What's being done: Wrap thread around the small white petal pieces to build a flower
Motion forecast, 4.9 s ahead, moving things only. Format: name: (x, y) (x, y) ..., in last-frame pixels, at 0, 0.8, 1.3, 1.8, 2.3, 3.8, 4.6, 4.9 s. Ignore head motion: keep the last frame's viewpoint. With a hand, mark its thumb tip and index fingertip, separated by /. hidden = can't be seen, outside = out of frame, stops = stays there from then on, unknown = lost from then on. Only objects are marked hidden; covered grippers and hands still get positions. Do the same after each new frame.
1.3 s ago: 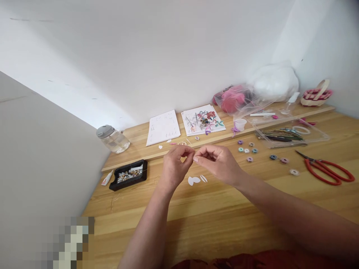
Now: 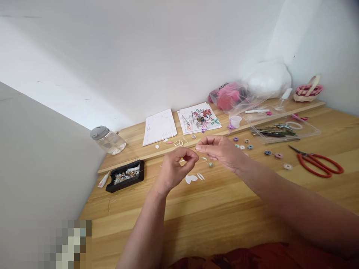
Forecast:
curved white petal strip wrapped in pale green thread: (203, 158) (190, 150) (174, 178) (169, 186) (172, 184) (190, 186) stops
small pale green thread spool: (211, 164) (211, 164) (211, 164) (208, 164) (213, 172) hidden hidden hidden
left hand: (196, 158)/(197, 160) (186, 152)/(184, 155) (170, 177)/(168, 182) (164, 184)/(164, 187) (167, 185)/(169, 187) (187, 187)/(191, 186) stops
right hand: (196, 147)/(198, 150) (192, 156)/(198, 159) (210, 158)/(207, 157) (213, 162)/(209, 161) (219, 166)/(218, 166) (187, 187)/(187, 177) (192, 182)/(195, 180) (192, 181)/(195, 180)

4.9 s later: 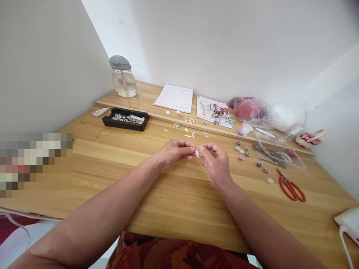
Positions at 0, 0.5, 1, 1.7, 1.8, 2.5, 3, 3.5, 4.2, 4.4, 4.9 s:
curved white petal strip wrapped in pale green thread: (198, 152) (198, 151) (198, 151) (201, 149) (201, 150) (198, 152) (199, 150) (199, 152) (197, 143) (194, 143) (199, 154)
left hand: (198, 150)/(197, 150) (198, 149)/(196, 150) (199, 151)/(196, 150) (202, 153)/(198, 150) (202, 153)/(198, 150) (201, 148)/(196, 151) (201, 148)/(196, 150) (201, 149)/(197, 151) (196, 143)/(191, 146) (194, 143)/(189, 145) (194, 153)/(192, 153)
right hand: (200, 147)/(201, 149) (200, 148)/(200, 149) (200, 147)/(200, 149) (200, 147)/(201, 149) (200, 146)/(201, 148) (200, 147)/(200, 148) (199, 148)/(200, 148) (199, 147)/(200, 148) (194, 150)/(195, 152) (192, 152)/(192, 155) (199, 150)/(200, 153)

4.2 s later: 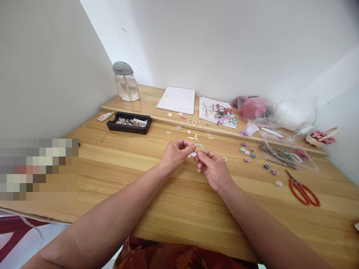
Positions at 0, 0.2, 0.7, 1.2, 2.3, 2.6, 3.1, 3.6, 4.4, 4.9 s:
curved white petal strip wrapped in pale green thread: (200, 146) (197, 145) (202, 156) (208, 157) (198, 154) (205, 162) (205, 154) (197, 146) (202, 149) (197, 149)
left hand: (199, 146)/(194, 148) (196, 145)/(192, 147) (197, 156)/(196, 156) (204, 156)/(200, 157) (194, 152)/(195, 153) (200, 160)/(199, 161) (202, 153)/(197, 153) (193, 148)/(191, 148) (199, 148)/(194, 150) (192, 149)/(192, 150)
right hand: (197, 153)/(198, 155) (195, 155)/(195, 158) (202, 153)/(203, 156) (202, 152)/(205, 153) (199, 156)/(200, 159) (205, 151)/(208, 156) (200, 153)/(202, 156) (194, 157)/(196, 162) (200, 153)/(202, 155) (195, 157)/(197, 161)

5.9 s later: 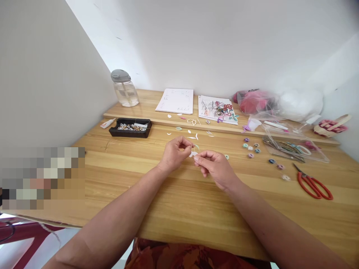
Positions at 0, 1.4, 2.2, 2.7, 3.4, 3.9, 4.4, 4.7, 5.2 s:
curved white petal strip wrapped in pale green thread: (196, 146) hidden (202, 147) (198, 149) (201, 146) (200, 151) (207, 154) (201, 146) (208, 162)
left hand: (192, 147)/(191, 147) (197, 152)/(195, 154) (197, 146)/(193, 149) (194, 149)/(193, 150) (197, 146)/(193, 148) (195, 150)/(194, 151) (203, 154)/(198, 155) (196, 145)/(192, 147) (201, 159)/(200, 160)
right hand: (195, 157)/(197, 161) (197, 157)/(198, 161) (197, 155)/(199, 157) (196, 155)/(199, 160) (197, 155)/(201, 158) (200, 153)/(202, 157) (204, 148)/(207, 151) (195, 156)/(200, 160) (205, 148)/(207, 152)

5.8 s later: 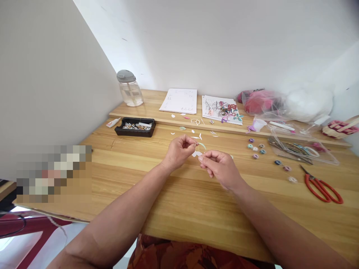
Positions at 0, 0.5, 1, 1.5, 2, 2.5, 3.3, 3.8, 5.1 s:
curved white petal strip wrapped in pale green thread: (202, 145) (212, 157) (202, 153) (209, 150) (209, 159) (204, 146) (206, 147) (211, 163) (208, 149)
left hand: (198, 146)/(195, 146) (207, 155)/(203, 156) (200, 152)/(199, 152) (205, 149)/(200, 150) (203, 158)/(202, 157) (200, 145)/(196, 147) (202, 146)/(197, 147) (205, 160)/(205, 161) (204, 148)/(199, 149)
right hand: (199, 157)/(202, 163) (207, 149)/(209, 152) (203, 156)/(204, 160) (203, 153)/(207, 157) (208, 151)/(209, 155) (200, 156)/(205, 161) (202, 155)/(207, 159) (208, 150)/(213, 156) (203, 154)/(209, 158)

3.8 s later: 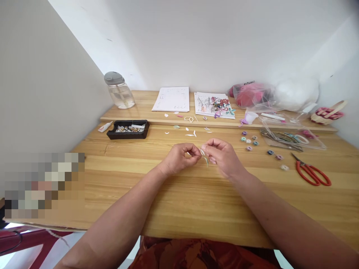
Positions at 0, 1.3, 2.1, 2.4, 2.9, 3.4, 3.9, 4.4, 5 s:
curved white petal strip wrapped in pale green thread: (205, 158) (201, 145) (204, 148) (201, 144) (201, 145) (198, 147) (197, 146) (191, 140) (177, 128)
left hand: (199, 157)/(199, 157) (197, 145)/(193, 146) (198, 148)/(196, 149) (196, 144)/(193, 146) (197, 143)/(192, 145) (195, 144)/(190, 146) (194, 145)/(190, 147) (188, 139)/(189, 142) (174, 130)/(176, 130)
right hand: (201, 146)/(206, 151) (197, 151)/(203, 154) (200, 149)/(205, 152) (198, 148)/(203, 152) (204, 141)/(203, 146) (201, 146)/(200, 148) (208, 139)/(206, 141) (212, 139)/(211, 136) (218, 133)/(216, 132)

